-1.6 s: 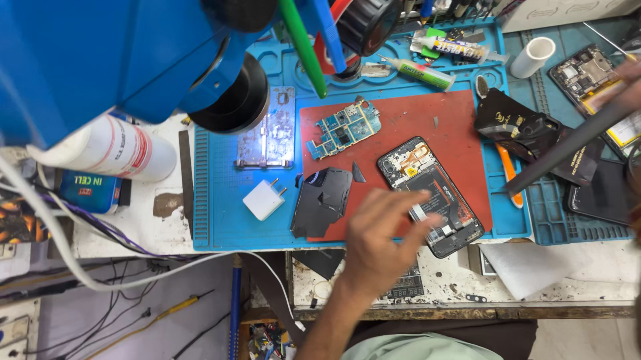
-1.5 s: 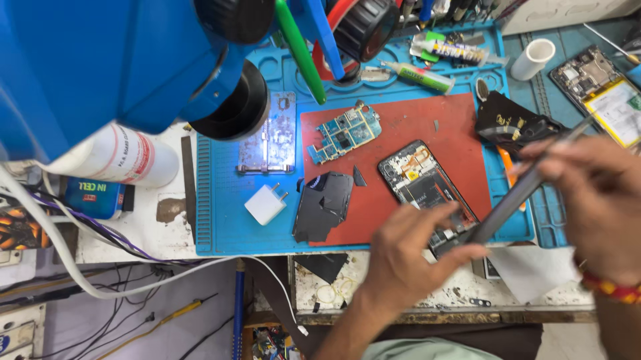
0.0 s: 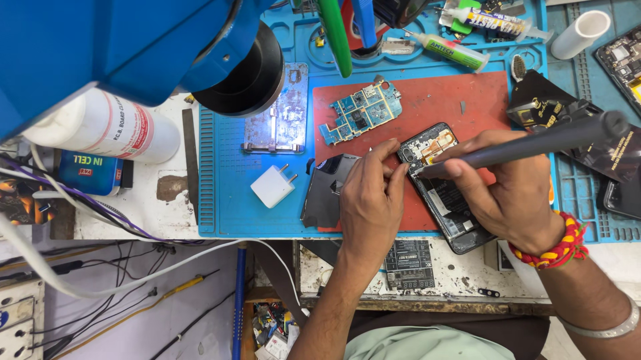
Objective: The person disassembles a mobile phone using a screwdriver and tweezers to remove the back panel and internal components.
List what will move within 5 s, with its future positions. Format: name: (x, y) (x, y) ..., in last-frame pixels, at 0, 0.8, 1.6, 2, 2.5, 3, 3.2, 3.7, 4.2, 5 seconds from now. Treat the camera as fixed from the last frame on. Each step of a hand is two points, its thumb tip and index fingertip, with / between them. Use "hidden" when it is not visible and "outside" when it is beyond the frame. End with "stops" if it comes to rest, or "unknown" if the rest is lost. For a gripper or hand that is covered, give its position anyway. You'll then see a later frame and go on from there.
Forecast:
grey electric screwdriver: (521, 150) (489, 134) (521, 129) (522, 135) (538, 142) (555, 141) (564, 149) (558, 155) (562, 155) (538, 135)
left hand: (404, 166)/(393, 144) (402, 166)/(393, 143) (407, 172)/(404, 166) (409, 182)/(406, 168) (412, 185)/(407, 166) (405, 176)/(402, 162) (385, 179)/(385, 159) (393, 180)/(386, 151) (423, 187)/(415, 169) (432, 179)/(427, 164)
right hand: (450, 162)/(466, 154) (428, 162)/(433, 151) (460, 152)/(455, 142) (459, 158)/(454, 148) (480, 162)/(472, 145) (534, 147)/(531, 130) (543, 150)/(545, 134) (520, 153)/(531, 147) (532, 153)/(542, 143) (471, 152)/(471, 145)

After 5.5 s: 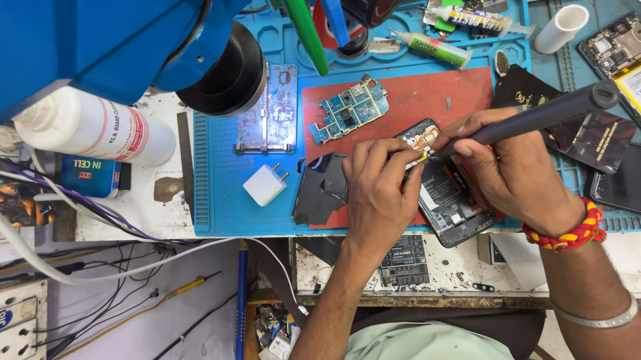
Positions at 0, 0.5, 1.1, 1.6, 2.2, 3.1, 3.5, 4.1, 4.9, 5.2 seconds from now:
grey electric screwdriver: (526, 122) (540, 121) (544, 127) (552, 127) (555, 123) (548, 115) (551, 114) (570, 115) (580, 131) (583, 153)
left hand: (420, 168)/(418, 154) (423, 168)/(419, 157) (423, 169)/(419, 160) (429, 170)/(422, 157) (431, 174)/(423, 160) (397, 175)/(386, 171) (397, 173)/(392, 166) (440, 159)/(435, 144) (453, 147)/(443, 138) (442, 146)/(440, 142)
right hand: (461, 142)/(470, 129) (471, 138)/(481, 126) (474, 148)/(482, 130) (521, 135)/(524, 117) (507, 130)/(517, 112) (478, 133)/(489, 123) (482, 131)/(490, 121) (499, 131)/(511, 120) (586, 129)/(572, 121) (581, 155)/(567, 142)

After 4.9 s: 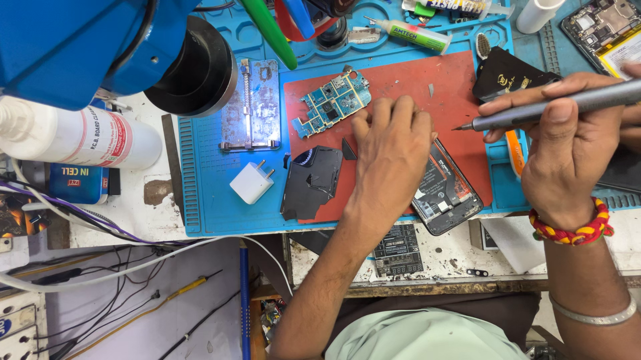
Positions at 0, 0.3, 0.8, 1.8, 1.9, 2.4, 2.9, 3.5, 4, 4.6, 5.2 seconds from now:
grey electric screwdriver: (556, 108) (561, 130) (570, 142) (565, 159) (566, 163) (563, 176) (555, 185) (545, 186) (552, 188) (561, 195) (568, 180)
opened smartphone with black battery: (427, 173) (427, 173) (427, 173) (423, 170) (423, 171) (417, 169) (410, 170) (405, 171) (407, 171) (412, 170) (413, 171)
left hand: (433, 133)/(423, 124) (424, 133)/(421, 129) (390, 144)/(377, 134) (416, 230)/(458, 149) (413, 222)/(458, 142) (426, 223)/(427, 131) (436, 209)/(432, 189) (436, 194)/(437, 185) (439, 188)/(438, 182) (439, 187)/(439, 182) (457, 193)/(452, 188)
right hand: (561, 106)/(549, 98) (558, 133)/(547, 121) (569, 144)/(562, 131) (583, 160)/(573, 151) (581, 158)/(570, 154) (558, 170)/(569, 157) (534, 180)/(552, 167) (484, 201)/(490, 178) (499, 194)/(514, 177) (512, 201)/(525, 183) (566, 181)/(574, 163)

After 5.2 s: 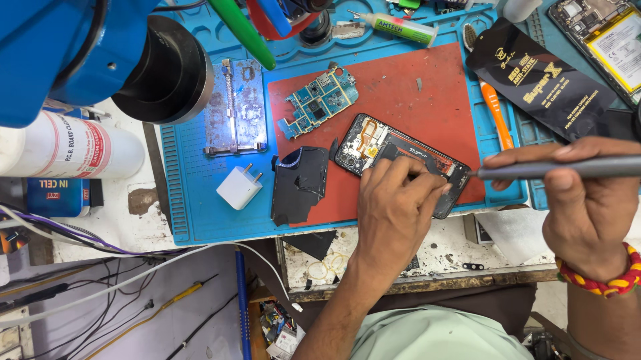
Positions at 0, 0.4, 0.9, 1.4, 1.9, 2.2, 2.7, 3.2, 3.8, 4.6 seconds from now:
grey electric screwdriver: (561, 170) (559, 168) (555, 174) (553, 169) (549, 171) (553, 173) (556, 172) (546, 191) (545, 208) (550, 205)
left hand: (448, 187)/(443, 183) (440, 187)/(443, 173) (437, 192)/(437, 181) (337, 183)/(332, 170) (357, 178)/(350, 167) (447, 183)/(451, 169) (457, 184)/(456, 173) (440, 182)/(445, 169) (440, 184)/(445, 172) (342, 185)/(336, 167)
right hand: (558, 171)/(566, 152) (544, 168)/(560, 153) (501, 180)/(521, 160) (504, 176)/(518, 157) (502, 177)/(519, 159) (518, 175)/(536, 157) (562, 174)/(567, 155) (515, 191)/(526, 175) (488, 211)/(499, 188) (491, 212)/(503, 191)

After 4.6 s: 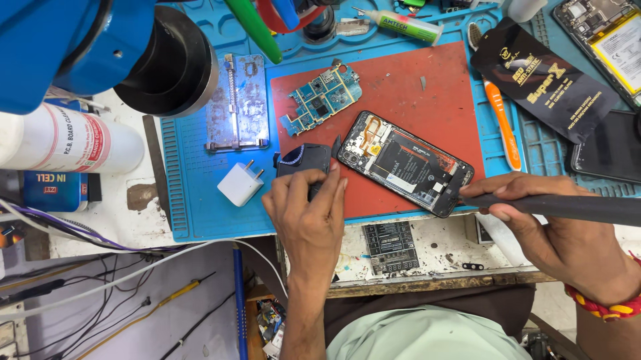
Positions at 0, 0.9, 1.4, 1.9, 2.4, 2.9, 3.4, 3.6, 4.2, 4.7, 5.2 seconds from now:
grey electric screwdriver: (556, 206) (554, 199) (549, 206) (545, 207) (546, 221) (540, 225) (542, 224) (540, 223) (541, 223) (542, 207) (557, 178)
left hand: (346, 183)/(340, 165) (442, 203)/(447, 188) (419, 203)/(438, 182) (431, 217)/(437, 189) (432, 210)/(440, 184) (430, 214)/(436, 186) (430, 215)/(435, 188) (430, 215)/(432, 195) (430, 214)/(432, 198) (440, 222)/(434, 200) (447, 212)/(439, 203)
right hand: (496, 212)/(509, 191) (515, 202)/(529, 181) (511, 211)/(521, 191) (504, 210)/(511, 192) (487, 220)/(505, 198) (474, 226)/(474, 212) (484, 224)/(494, 204) (485, 226)/(491, 214) (498, 226)/(508, 203) (538, 212)/(540, 192) (580, 177)/(566, 166)

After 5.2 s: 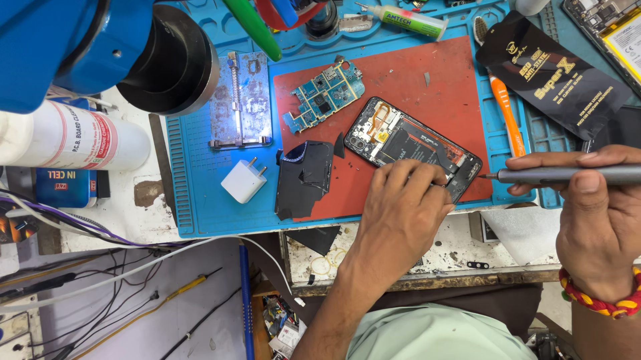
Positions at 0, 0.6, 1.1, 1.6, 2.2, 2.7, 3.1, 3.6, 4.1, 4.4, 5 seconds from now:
grey electric screwdriver: (568, 176) (580, 163) (574, 165) (576, 153) (603, 133) (602, 137) (605, 133) (637, 138) (619, 141) (616, 148) (609, 151)
left hand: (452, 210)/(444, 201) (403, 189)/(400, 183) (369, 183)/(368, 176) (440, 180)/(443, 165) (448, 168)/(448, 157) (450, 168)/(450, 156) (456, 170)/(454, 158) (482, 170)/(479, 161) (467, 160)/(472, 156) (487, 152)/(472, 147) (479, 164)/(476, 157)
right hand: (592, 174)/(578, 163) (591, 162)/(595, 157) (556, 162)/(577, 151) (504, 163)/(507, 153) (520, 147)/(527, 136) (522, 147)/(524, 140) (521, 147)/(529, 139) (588, 142)/(589, 132) (594, 141)/(602, 131) (580, 149)/(587, 139) (589, 147)/(598, 142)

